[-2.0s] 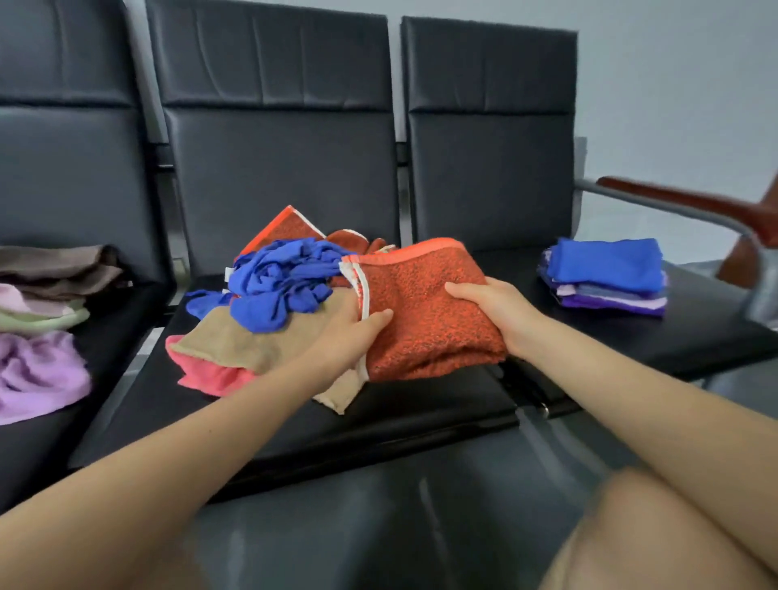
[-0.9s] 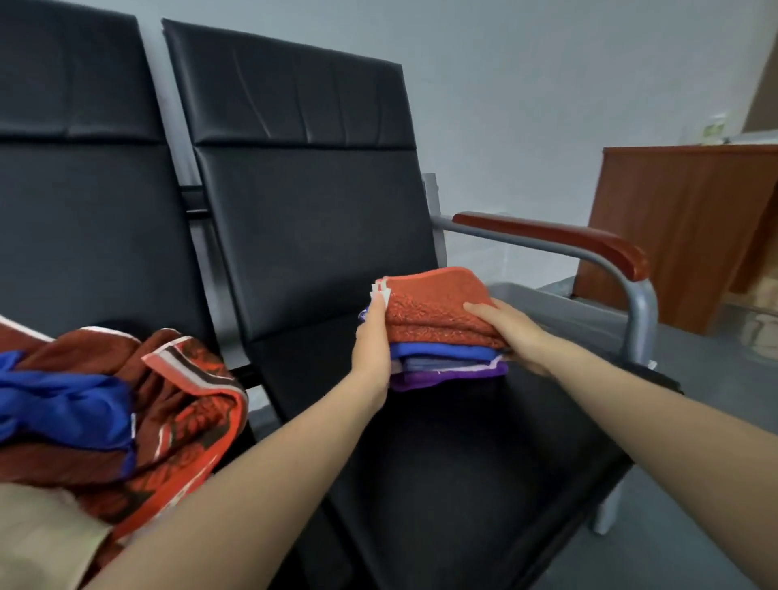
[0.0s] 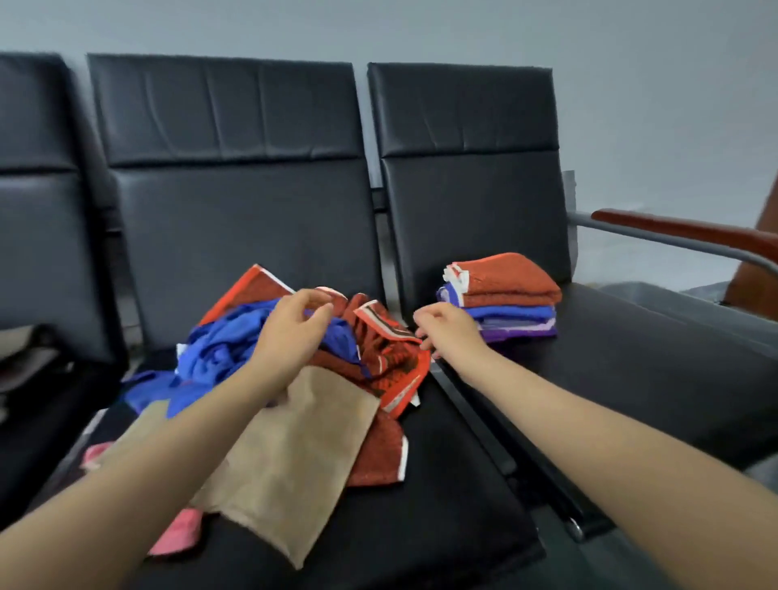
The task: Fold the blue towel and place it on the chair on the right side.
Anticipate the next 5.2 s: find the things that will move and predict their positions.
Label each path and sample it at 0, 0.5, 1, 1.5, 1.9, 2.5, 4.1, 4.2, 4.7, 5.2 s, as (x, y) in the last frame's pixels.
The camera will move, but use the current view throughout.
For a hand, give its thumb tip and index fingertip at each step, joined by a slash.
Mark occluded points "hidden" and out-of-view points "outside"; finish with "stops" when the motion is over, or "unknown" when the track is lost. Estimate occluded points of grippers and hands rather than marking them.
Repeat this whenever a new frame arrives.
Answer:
blue towel: (243, 328) (243, 328) (243, 328) (243, 328) (243, 328) (276, 337) (328, 241) (325, 247) (314, 384) (269, 398)
blue towel: (209, 369) (209, 369) (245, 384) (262, 358) (261, 435) (269, 445) (218, 462) (102, 557) stops
left hand: (325, 307)/(331, 309) (182, 378)/(190, 388) (211, 410)/(206, 395) (164, 375)/(153, 404) (196, 413)/(180, 472) (178, 399)/(170, 430) (194, 358)/(196, 377) (166, 302)/(183, 311) (170, 248)/(256, 269) outside
right hand: (412, 319)/(408, 328) (282, 355)/(283, 373) (252, 376)/(266, 392) (312, 315)/(295, 332) (278, 392)/(299, 413) (277, 339)/(283, 371) (305, 31)/(296, 51) outside/(225, 11) (234, 78)/(255, 123) (230, 128)/(237, 168)

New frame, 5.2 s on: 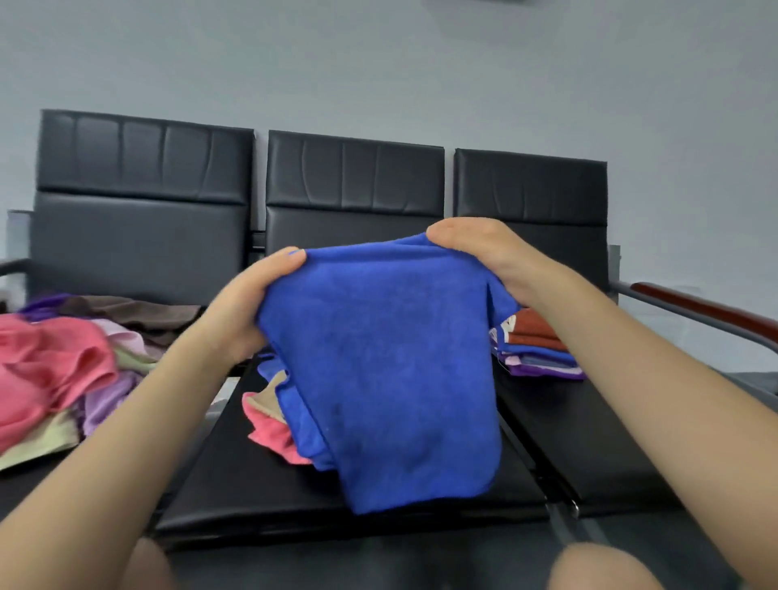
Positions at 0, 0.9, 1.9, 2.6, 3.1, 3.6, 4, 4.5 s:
blue towel: (391, 365) (374, 435) (369, 437) (364, 419) (358, 410) (360, 406) (370, 406) (380, 402)
left hand: (318, 263)/(323, 264) (291, 324)/(289, 328) (378, 483)/(366, 481) (347, 471)/(349, 473) (377, 473)/(369, 476) (366, 425)/(363, 443) (336, 406)/(323, 414) (298, 381)/(283, 404)
right hand: (425, 234)/(426, 251) (436, 331)/(438, 329) (428, 495)/(434, 468) (424, 462)/(434, 466) (423, 450)/(420, 448) (417, 435)/(415, 441) (451, 394)/(451, 406) (473, 378)/(469, 386)

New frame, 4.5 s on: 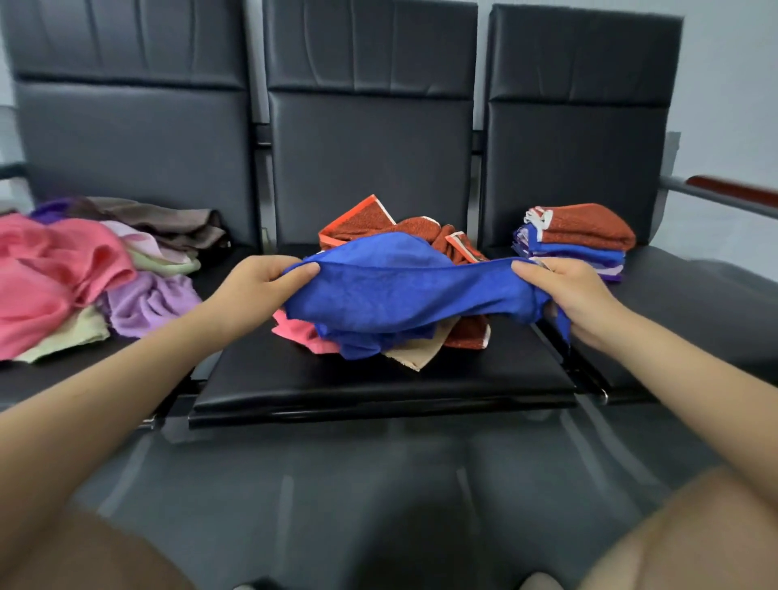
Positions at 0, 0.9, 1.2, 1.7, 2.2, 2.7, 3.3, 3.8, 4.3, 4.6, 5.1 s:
blue towel: (407, 288) (400, 320) (391, 302) (394, 307) (395, 308) (404, 262) (408, 319) (404, 320) (376, 306) (363, 319) (380, 313)
left hand: (318, 262)/(305, 291) (293, 265)/(299, 281) (303, 232)/(309, 251) (320, 248)/(324, 262) (321, 264)/(325, 277) (294, 197)/(306, 204) (320, 271)/(329, 270) (327, 282)/(330, 281) (303, 276)/(312, 290) (309, 285)/(323, 291) (363, 275)/(347, 293)
right hand: (509, 264)/(505, 272) (485, 281)/(478, 282) (470, 262)/(460, 265) (447, 282)/(449, 281) (469, 282)/(470, 287) (523, 223)/(506, 218) (492, 290)/(493, 280) (487, 304)/(477, 308) (432, 260)/(417, 254) (375, 296)/(364, 279) (424, 299)/(429, 302)

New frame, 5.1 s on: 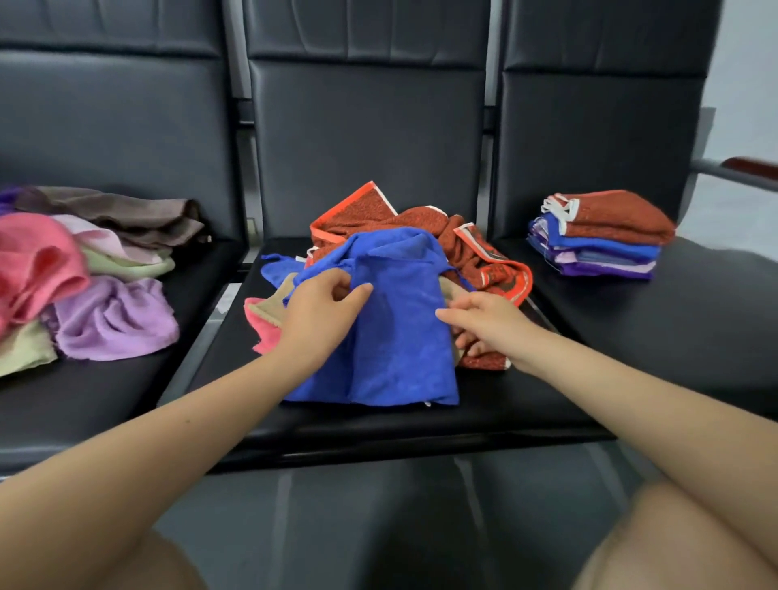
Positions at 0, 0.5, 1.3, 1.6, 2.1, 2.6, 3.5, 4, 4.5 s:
blue towel: (383, 335) (361, 333) (377, 299) (440, 283) (563, 231) (608, 203) stops
blue towel: (391, 243) (391, 243) (391, 243) (391, 243) (391, 243) (391, 243) (391, 243) (391, 243) (369, 308)
left hand: (361, 283)/(341, 306) (300, 288)/(307, 306) (328, 264)/(334, 277) (391, 237)/(397, 249) (527, 221)/(532, 217) (578, 198)/(567, 200) (403, 238)/(412, 233) (371, 280)/(356, 274) (342, 255)/(343, 269)
right hand: (434, 309)/(440, 312) (398, 303)/(414, 318) (384, 241)/(379, 252) (474, 230)/(464, 232) (593, 204)/(581, 207) (628, 207)/(630, 214) (469, 247)/(468, 259) (422, 269)/(426, 284) (411, 283)/(400, 270)

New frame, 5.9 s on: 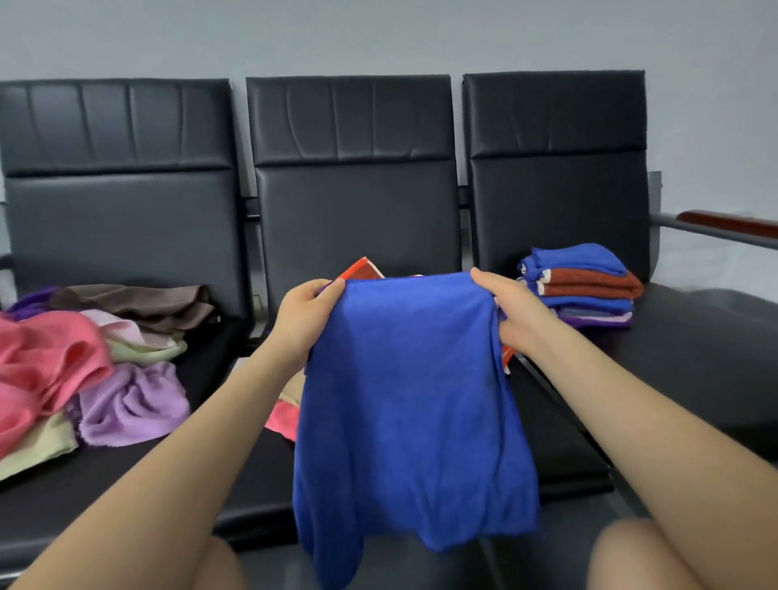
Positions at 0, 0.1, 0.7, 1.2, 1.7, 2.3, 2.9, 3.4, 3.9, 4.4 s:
blue towel: (411, 408) (412, 417) (417, 440) (387, 421) (385, 421) (380, 391) (380, 383) (380, 373) (375, 366) (387, 359)
left hand: (342, 280)/(348, 300) (340, 291)/(346, 305) (310, 307)/(321, 318) (296, 289)/(299, 287) (317, 324)/(327, 320) (373, 464)/(368, 463) (365, 453)/(371, 442) (375, 430)/(355, 438) (348, 399)/(337, 417) (307, 395)/(310, 403)
right hand: (468, 273)/(459, 282) (471, 281)/(463, 287) (453, 309)/(452, 307) (457, 289)/(454, 286) (446, 321)/(445, 316) (408, 496)/(408, 463) (415, 423)/(423, 434) (411, 426)/(415, 425) (417, 412)/(430, 404) (474, 365)/(469, 370)

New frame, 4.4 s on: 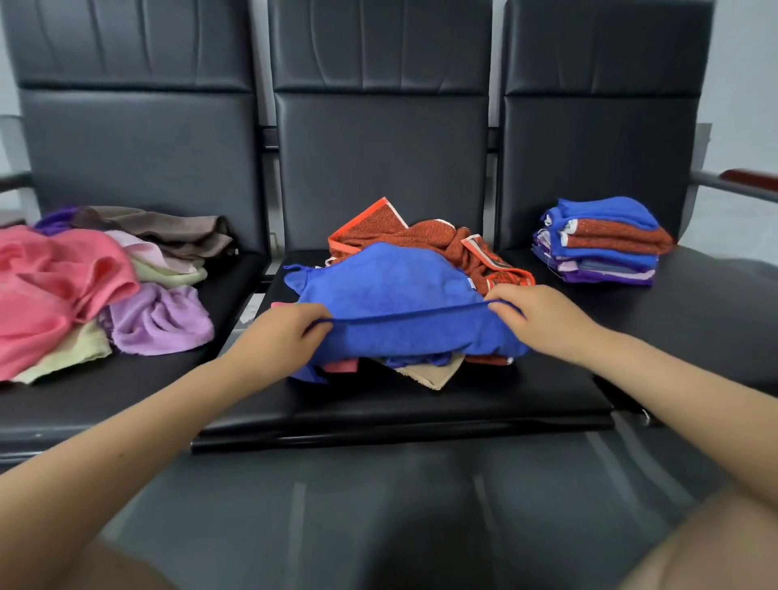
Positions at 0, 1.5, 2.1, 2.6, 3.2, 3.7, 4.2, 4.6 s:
blue towel: (399, 304) (400, 323) (402, 323) (399, 324) (395, 330) (396, 326) (355, 331) (375, 329)
left hand: (327, 319)/(329, 327) (301, 269)/(305, 283) (298, 300)/(281, 326) (273, 350)/(281, 346) (277, 335)/(269, 363) (304, 318)/(289, 313) (277, 300)/(292, 299) (341, 295)/(328, 309)
right hand: (491, 304)/(485, 308) (488, 278)/(499, 294) (476, 296)/(481, 304) (484, 325)/(490, 320) (490, 321)/(491, 324) (492, 265)/(478, 271) (382, 257)/(372, 261) (411, 279)/(396, 274)

